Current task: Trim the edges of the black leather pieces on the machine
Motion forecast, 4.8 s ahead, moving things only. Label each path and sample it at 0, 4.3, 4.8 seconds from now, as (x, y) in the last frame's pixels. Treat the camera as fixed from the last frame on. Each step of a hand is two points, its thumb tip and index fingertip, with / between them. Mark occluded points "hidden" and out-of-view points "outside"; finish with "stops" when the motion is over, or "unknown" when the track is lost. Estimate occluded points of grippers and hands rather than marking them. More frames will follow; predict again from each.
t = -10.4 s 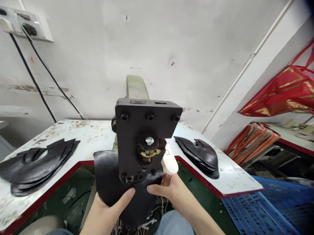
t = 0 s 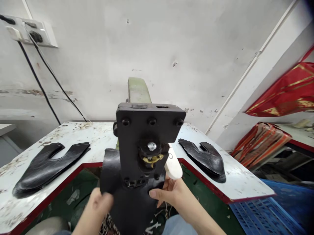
black leather shoe upper: hidden (127, 200) (136, 205)
left hand: (121, 186)/(122, 183) (109, 166)/(108, 169) (135, 188)/(126, 177)
right hand: (146, 195)/(145, 176) (153, 184)/(153, 174) (151, 178)/(150, 169)

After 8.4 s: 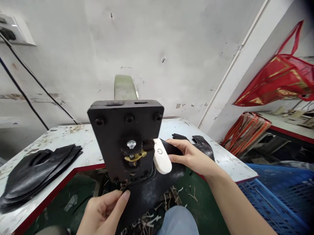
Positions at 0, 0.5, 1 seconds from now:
black leather shoe upper: (150, 189) (123, 202) (129, 203)
right hand: (163, 156)/(155, 146) (148, 175)/(152, 169) (143, 205)/(142, 191)

